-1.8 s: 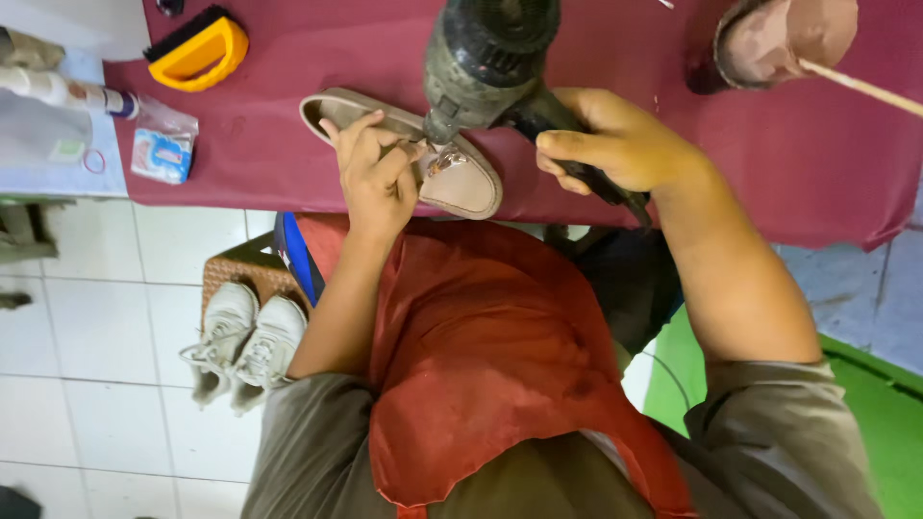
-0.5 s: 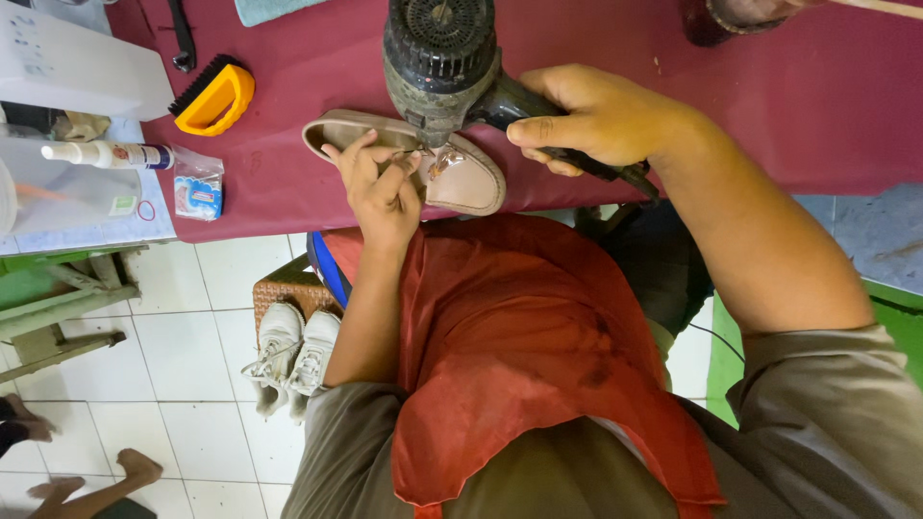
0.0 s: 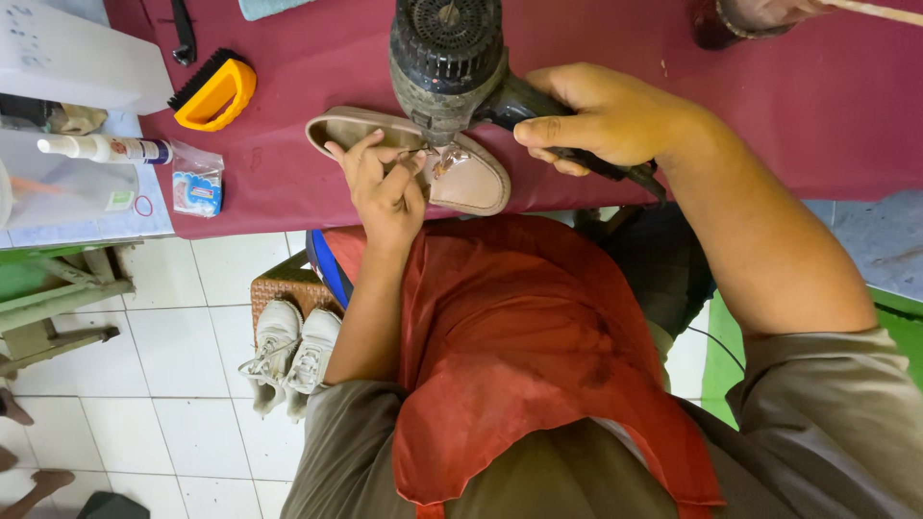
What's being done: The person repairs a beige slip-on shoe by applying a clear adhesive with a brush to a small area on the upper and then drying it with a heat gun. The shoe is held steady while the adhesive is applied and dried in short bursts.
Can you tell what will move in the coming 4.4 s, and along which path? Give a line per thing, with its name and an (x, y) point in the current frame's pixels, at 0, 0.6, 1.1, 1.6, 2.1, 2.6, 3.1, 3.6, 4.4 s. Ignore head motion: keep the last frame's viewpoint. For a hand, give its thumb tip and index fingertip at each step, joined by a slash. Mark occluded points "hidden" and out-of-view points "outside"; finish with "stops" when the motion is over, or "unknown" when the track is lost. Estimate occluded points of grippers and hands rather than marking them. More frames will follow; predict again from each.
beige slip-on shoe: (414, 157) (413, 157) (405, 160) (401, 162) (401, 161) (394, 156) (392, 158) (401, 160) (411, 149)
grey and black heat gun: (456, 79) (450, 79) (452, 77) (446, 72) (459, 68) (474, 42) (598, 23) (528, 40) (526, 46)
left hand: (393, 166)/(419, 171) (394, 164)/(419, 173) (406, 158)/(419, 173) (399, 160)/(419, 169) (402, 158)/(420, 175) (408, 162)/(409, 192) (406, 162)/(420, 174) stops
right hand: (512, 136)/(541, 143) (508, 133)/(538, 143) (508, 131)/(532, 136) (504, 132)/(525, 132) (521, 123)/(536, 128) (540, 112)/(551, 121) (594, 117)/(602, 134) (550, 106)/(583, 83) (447, 201)/(459, 180)

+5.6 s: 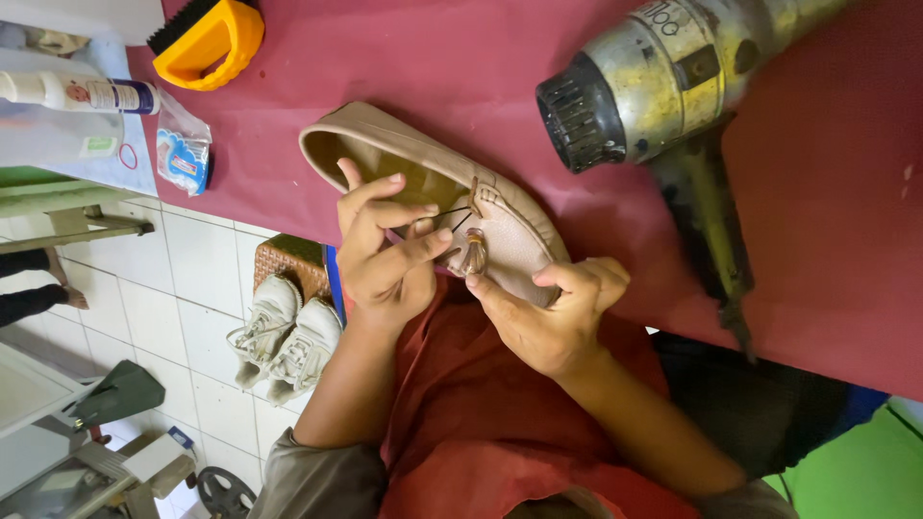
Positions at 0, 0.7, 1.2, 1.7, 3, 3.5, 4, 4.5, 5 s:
beige slip-on shoe: (440, 195) (442, 192) (426, 192) (405, 198) (440, 208) (426, 221) (423, 201) (426, 192) (436, 190)
left hand: (424, 218)/(455, 240) (427, 224)/(458, 245) (421, 221)/(455, 240) (420, 213)/(443, 227) (430, 193)/(460, 208) (429, 201)/(450, 222) (446, 196)/(461, 197) (451, 190)/(455, 192) (446, 197)/(447, 200)
right hand: (490, 275)/(472, 279) (489, 272)/(521, 267) (478, 277)/(478, 281) (478, 286)/(475, 265) (613, 316)/(613, 312) (499, 277)/(502, 261) (501, 196)/(506, 193) (522, 223)/(531, 226) (554, 203)/(546, 193)

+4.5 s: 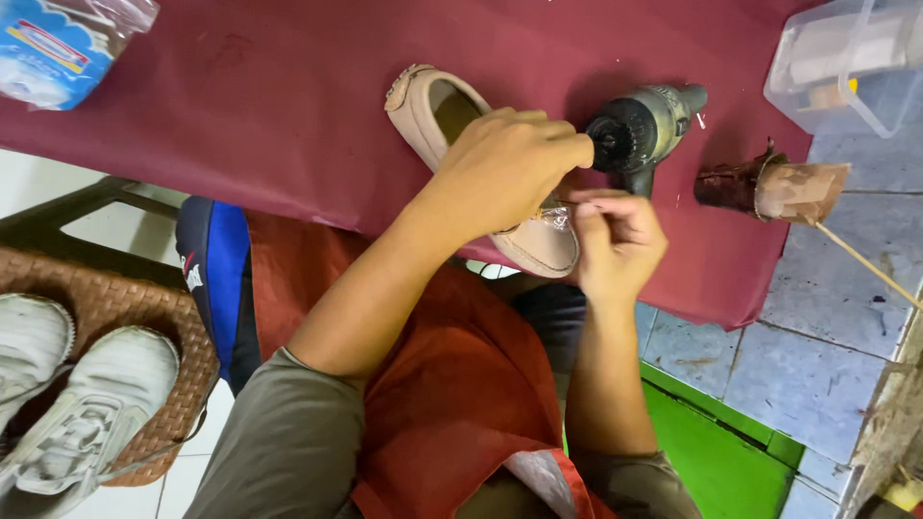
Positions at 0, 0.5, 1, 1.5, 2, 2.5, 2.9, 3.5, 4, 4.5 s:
beige slip-on shoe: (483, 170) (482, 171) (482, 170) (493, 177) (563, 234) (513, 231) (547, 217) (522, 205) (548, 209) (527, 188)
left hand: (567, 167)/(574, 169) (562, 173)/(565, 174) (562, 180)/(572, 190) (562, 181)/(567, 179) (569, 243)/(548, 232) (472, 190)/(483, 215) (504, 186)/(506, 212) (458, 191)/(440, 161) (506, 198)/(505, 206) (497, 193)/(493, 199)
right hand: (576, 204)/(583, 206) (584, 193)/(575, 186) (580, 201)/(582, 211) (521, 268)/(587, 227) (610, 252)/(651, 147) (515, 255)/(539, 212) (531, 290)/(564, 262) (529, 287)/(564, 261) (547, 284)/(568, 249) (499, 269)/(519, 214)

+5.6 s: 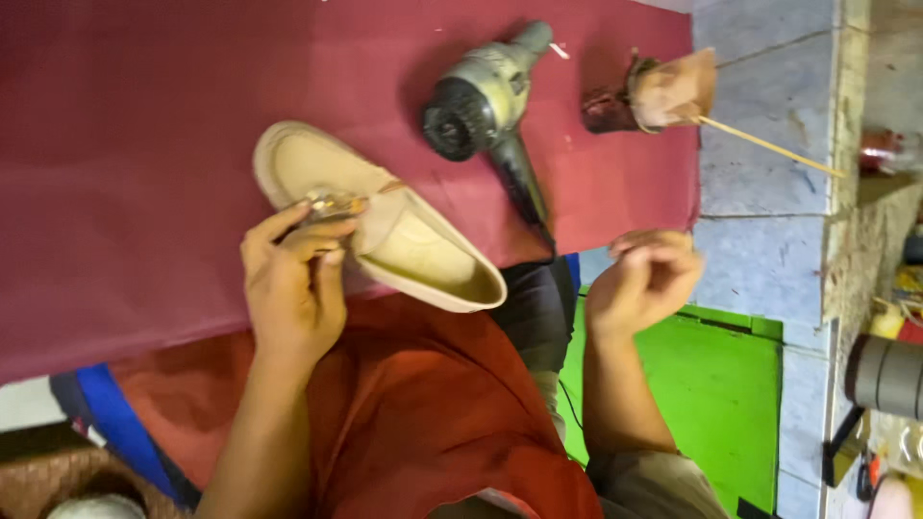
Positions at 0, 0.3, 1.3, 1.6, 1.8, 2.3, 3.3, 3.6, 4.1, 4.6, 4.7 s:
long wooden brush: (764, 144) (764, 144) (798, 175) (817, 173) (825, 177) (839, 191) (854, 220) (833, 221) (853, 222) (858, 200) (837, 192)
right hand: (632, 247)/(639, 254) (732, 146)/(742, 151) (773, 153)/(761, 158) (791, 153)/(777, 162) (798, 158)/(783, 167) (793, 170)/(781, 175) (784, 197)/(778, 195) (773, 198)/(766, 197) (801, 194)/(801, 206) (817, 173)/(812, 185) (811, 171)/(810, 183)

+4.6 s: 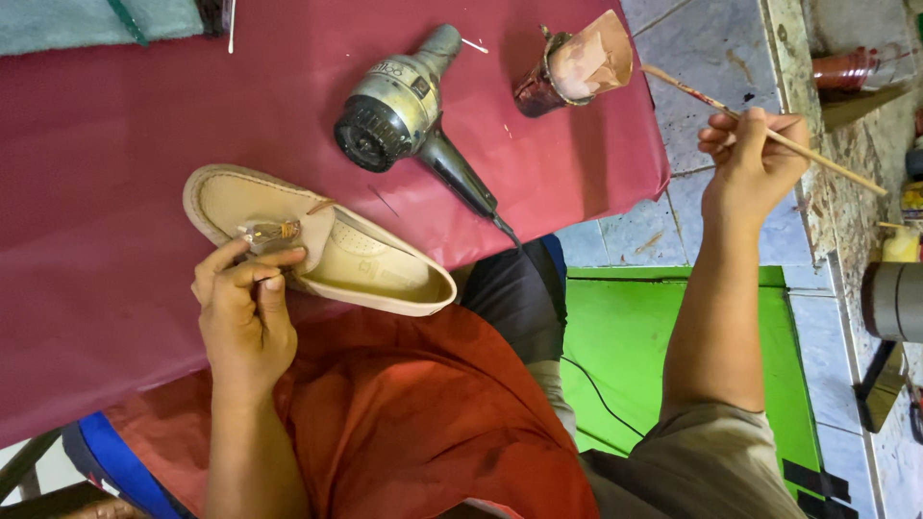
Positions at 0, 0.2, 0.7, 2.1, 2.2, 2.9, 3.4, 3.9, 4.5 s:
beige slip-on shoe: (319, 241) (318, 237) (299, 248) (274, 264) (273, 264) (265, 268) (271, 266) (269, 266) (278, 264)
long wooden brush: (761, 130) (751, 124) (519, 305) (438, 326) (436, 324) (438, 333) (447, 329) stops
left hand: (271, 275)/(269, 274) (273, 272)/(281, 265) (273, 275)/(292, 258) (260, 280)/(286, 263) (261, 282)/(281, 280) (250, 282)/(269, 290) (261, 280)/(277, 283) (252, 283)/(274, 286) (267, 281)/(277, 283)
right hand: (758, 110)/(756, 123) (752, 110)/(755, 122) (497, 304)/(513, 291) (419, 317)/(441, 308) (416, 315)/(429, 311) (407, 330)/(425, 318) (424, 327)/(441, 318) (418, 327)/(436, 322) (425, 320)/(447, 310)

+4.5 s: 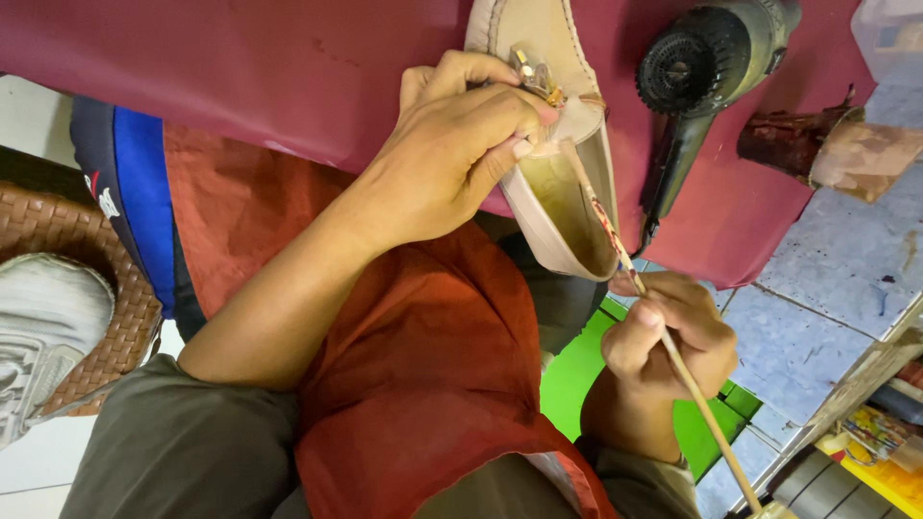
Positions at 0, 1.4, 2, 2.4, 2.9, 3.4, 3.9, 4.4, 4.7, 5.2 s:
beige slip-on shoe: (548, 133) (569, 110) stops
long wooden brush: (660, 329) (782, 296) (802, 270) (808, 264) (802, 258) (801, 252) (797, 265) (736, 308) (770, 310) (794, 271)
right hand: (650, 307)/(650, 305) (749, 243)/(722, 245) (774, 229)/(766, 235) (783, 229)/(769, 238) (776, 223)/(767, 231) (771, 215)/(765, 222) (762, 224)/(744, 233) (689, 264)/(692, 266) (712, 252)/(711, 252) (757, 225)/(747, 238)

